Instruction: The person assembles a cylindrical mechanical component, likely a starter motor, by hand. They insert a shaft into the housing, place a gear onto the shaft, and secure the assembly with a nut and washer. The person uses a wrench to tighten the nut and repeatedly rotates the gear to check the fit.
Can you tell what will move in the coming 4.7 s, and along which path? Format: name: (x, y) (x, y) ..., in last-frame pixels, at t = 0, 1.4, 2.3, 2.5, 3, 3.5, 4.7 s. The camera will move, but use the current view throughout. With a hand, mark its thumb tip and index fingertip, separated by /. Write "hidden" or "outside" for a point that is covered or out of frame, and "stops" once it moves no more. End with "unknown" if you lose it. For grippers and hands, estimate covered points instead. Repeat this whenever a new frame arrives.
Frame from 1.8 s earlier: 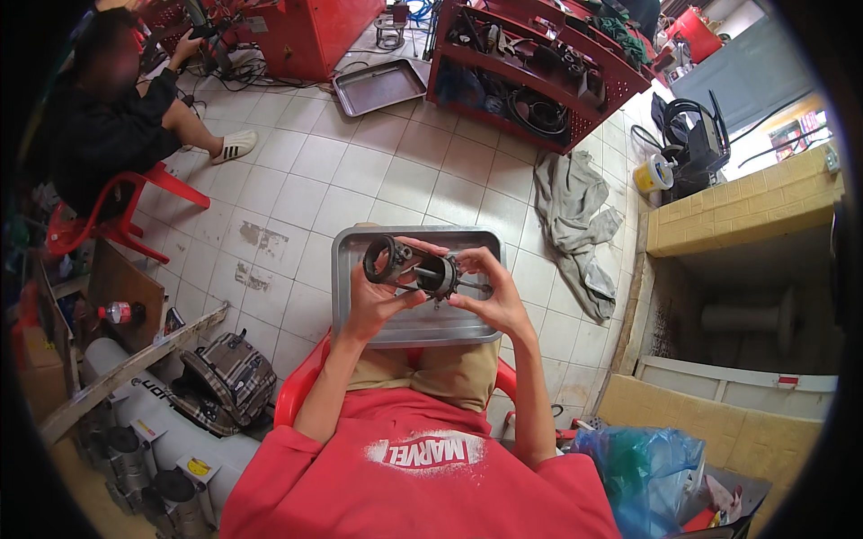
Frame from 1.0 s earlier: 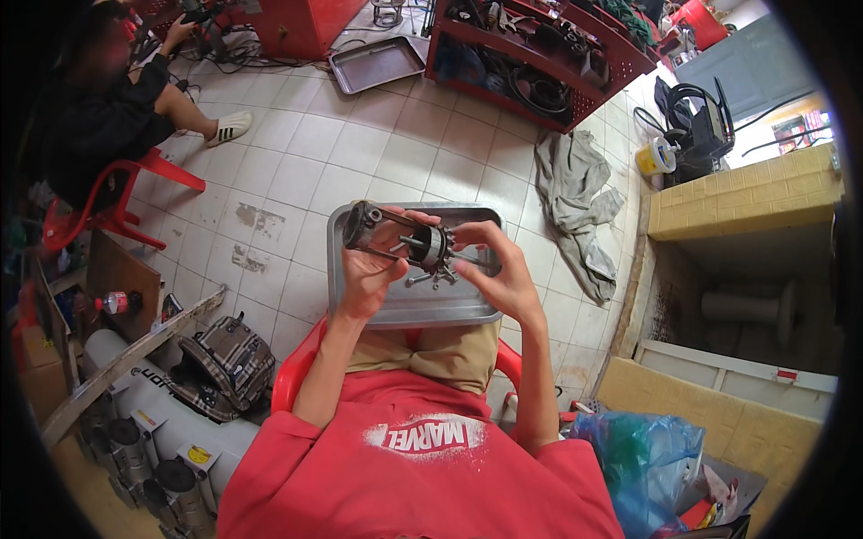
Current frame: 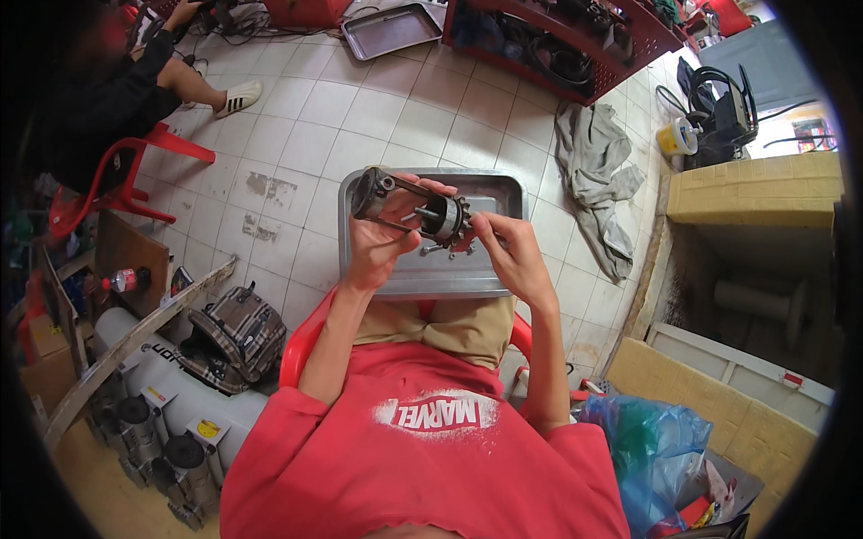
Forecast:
cylindrical metal cage housing with sprocket: (410, 209) (397, 215) stops
left hand: (422, 239)/(416, 174) (407, 250)/(399, 176) (399, 246)/(395, 174) (399, 246)/(394, 175) (403, 246)/(395, 176) stops
right hand: (464, 232)/(462, 228) (461, 238)/(473, 219) (460, 244)/(471, 205) (455, 254)/(457, 228) (454, 256)/(460, 228) (454, 242)/(461, 211) (456, 240)/(462, 230)

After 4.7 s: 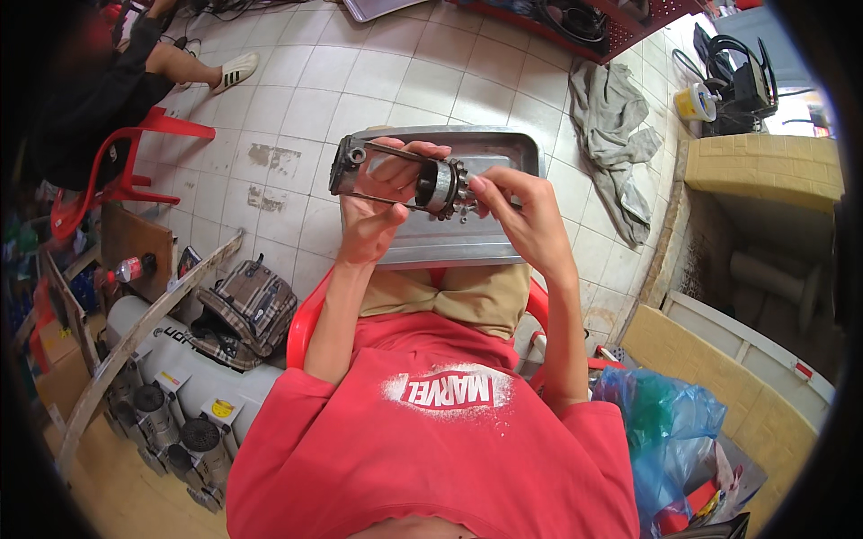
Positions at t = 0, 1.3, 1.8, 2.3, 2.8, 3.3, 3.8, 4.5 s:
cylindrical metal cage housing with sprocket: (398, 178) (398, 180) (421, 200) (400, 190) (380, 177) (365, 160) (336, 141) (356, 152)
long threaded steel rod bolt: (475, 194) (486, 194) (494, 191) (480, 190) (464, 188) (468, 176) (463, 157) (469, 165)
left hand: (410, 214)/(399, 135) (415, 219)/(402, 135) (450, 243)/(430, 161) (428, 234)/(399, 146) (391, 211)/(375, 129) (363, 192)/(361, 120) (325, 165)/(331, 111) (355, 183)/(351, 113)
right hand: (467, 204)/(474, 193) (467, 189)/(470, 178) (469, 200)/(469, 184) (464, 187)/(466, 180) (466, 197)/(469, 190) (473, 188)/(483, 178) (510, 157)/(509, 166) (456, 155)/(470, 153)

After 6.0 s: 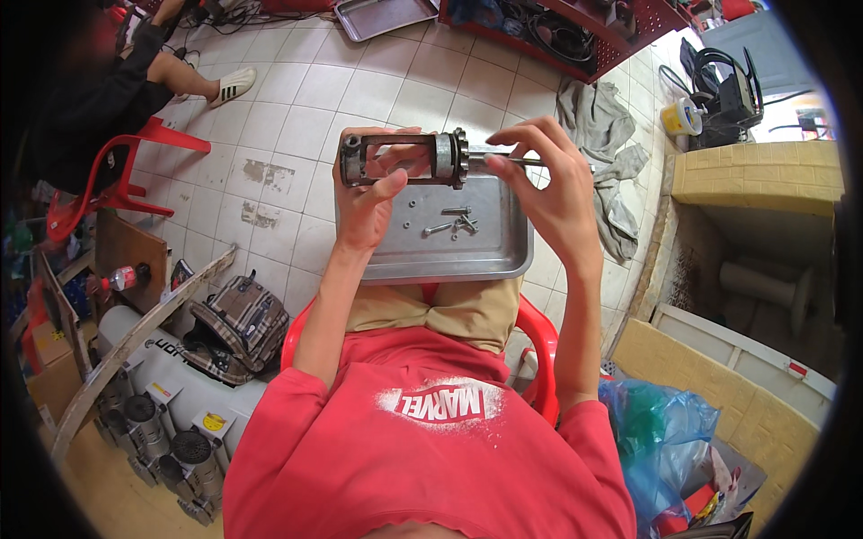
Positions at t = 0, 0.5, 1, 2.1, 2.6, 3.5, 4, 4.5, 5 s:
cylindrical metal cage housing with sprocket: (402, 158) (396, 190) (403, 215) (395, 208) (382, 207) (369, 202) (376, 193) (370, 199) (354, 209)
long threaded steel rod bolt: (510, 160) (476, 189) (482, 200) (480, 193) (466, 199) (457, 206) (457, 204) (443, 207) (461, 222)
left hand: (401, 175)/(388, 127) (420, 217)/(385, 156) (437, 244)/(404, 179) (427, 234)/(393, 174) (411, 233)/(378, 172) (373, 217)/(348, 171) (367, 193)/(359, 164) (353, 188)/(350, 177) (337, 210)/(330, 179)
right hand: (491, 152)/(502, 149) (469, 197)/(470, 197) (467, 200)/(470, 199) (452, 207)/(461, 197) (447, 199)/(450, 204) (435, 207)/(440, 202) (449, 204)/(448, 198) (453, 210)/(450, 209) (425, 445)/(421, 423)

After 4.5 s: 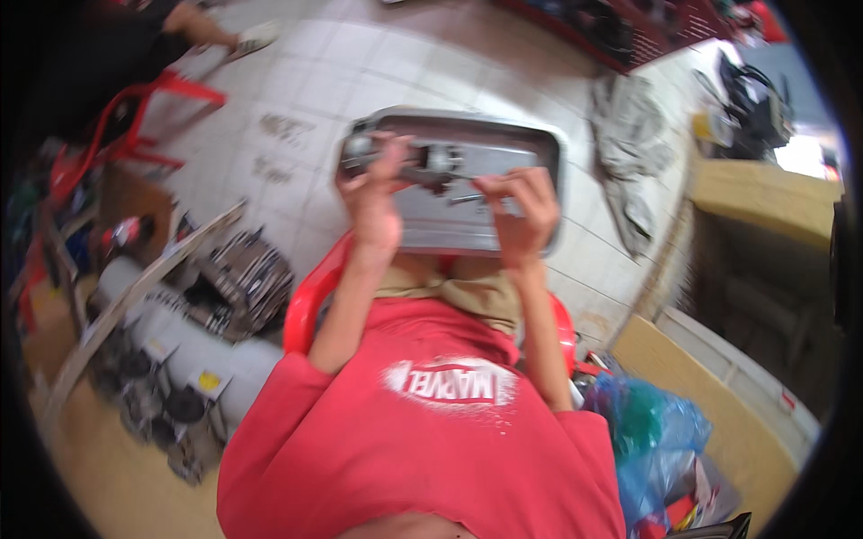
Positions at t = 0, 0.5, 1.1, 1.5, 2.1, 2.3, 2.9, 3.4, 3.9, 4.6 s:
cylindrical metal cage housing with sprocket: (399, 162) (404, 172) (395, 176) (421, 163) (409, 164) (410, 167) (409, 151) (390, 128) (433, 151) (412, 163)
long threaded steel rod bolt: (476, 178) (501, 196) (495, 200) (515, 179) (502, 175) (488, 177) (472, 167) (534, 152) (495, 182) (514, 198)
left hand: (382, 147)/(379, 136) (364, 169)/(357, 136) (339, 182)/(349, 139) (401, 194)/(379, 139) (437, 200)/(402, 138) (432, 194)/(397, 136) (422, 156)/(397, 125) (356, 114)/(380, 112) (400, 119)/(455, 130) (422, 163)/(396, 153)
right hand: (486, 183)/(484, 182) (457, 445)/(458, 423) (496, 284)/(495, 250) (481, 182)/(480, 193) (491, 183)/(492, 183) (485, 184)/(483, 189) (480, 168)/(481, 174) (524, 149)/(527, 136) (491, 144)/(501, 140) (526, 161)/(532, 150)

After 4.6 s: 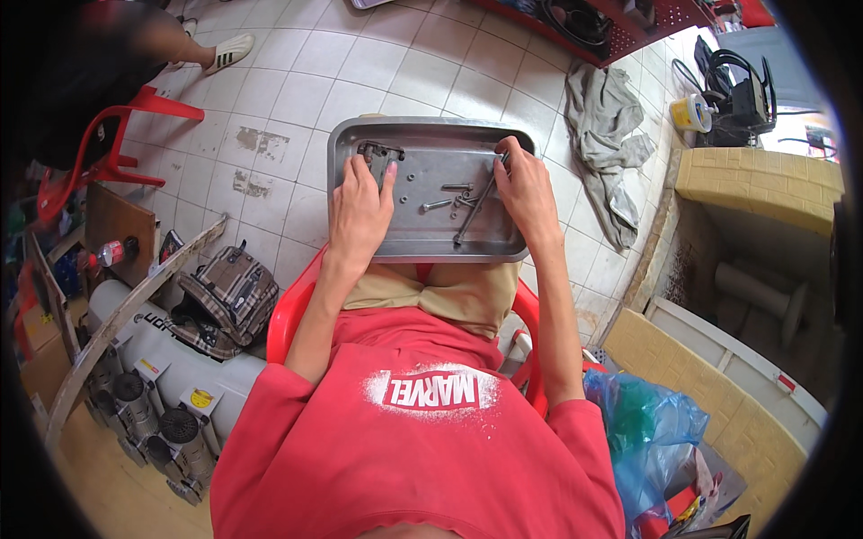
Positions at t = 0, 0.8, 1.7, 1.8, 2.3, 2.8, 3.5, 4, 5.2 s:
dark steel bolt: (456, 187) (456, 187) (452, 185) (452, 187) (467, 188) (471, 184) (470, 187) (474, 182) (481, 180)
left hand: (391, 171)/(365, 162) (390, 180)/(360, 151) (423, 216)/(421, 203) (423, 215)/(421, 203) (426, 210)/(423, 200) (428, 207)/(427, 196) (427, 208)/(426, 197) (429, 210)/(427, 199) (395, 184)/(360, 158)
right hand: (499, 162)/(504, 150) (492, 194)/(498, 186) (472, 190)/(475, 180) (472, 190)/(475, 181) (481, 189)/(484, 180) (488, 185)/(490, 175) (488, 187)/(488, 176) (490, 185)/(493, 178) (497, 186)/(501, 179)

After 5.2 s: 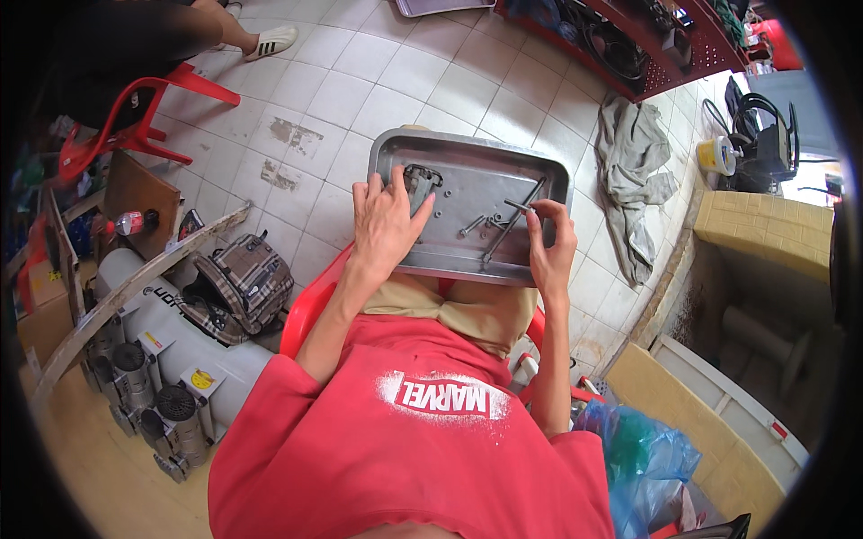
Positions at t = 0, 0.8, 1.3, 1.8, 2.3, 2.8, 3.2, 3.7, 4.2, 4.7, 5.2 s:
cylindrical metal cage housing with sprocket: (418, 189) (446, 194) (449, 197) (458, 202) (470, 214) (481, 225) (477, 224) (465, 227) (470, 228) (469, 220) (477, 219)
dark steel bolt: (516, 206) (517, 204) (521, 186) (505, 181) (517, 188) (529, 209) (527, 209) (528, 211) (534, 210) (529, 206) (525, 204)
left hand: (432, 199)/(401, 168) (430, 174)/(467, 186) (414, 160)/(471, 170) (426, 167)/(480, 203) (458, 202)/(485, 191) (486, 244)/(488, 204) (480, 246)/(480, 203) (489, 248)/(487, 207) (490, 247)/(489, 207) (488, 235)/(485, 196) (481, 243)/(480, 188)
right hand: (530, 213)/(535, 207) (534, 206)/(534, 199) (532, 196)/(538, 186) (522, 198)/(529, 183) (530, 198)/(539, 185) (550, 193)/(539, 218) (536, 209)/(531, 207) (546, 206)/(541, 208) (539, 214)/(546, 197) (540, 207)/(560, 172) (531, 209)/(551, 165)

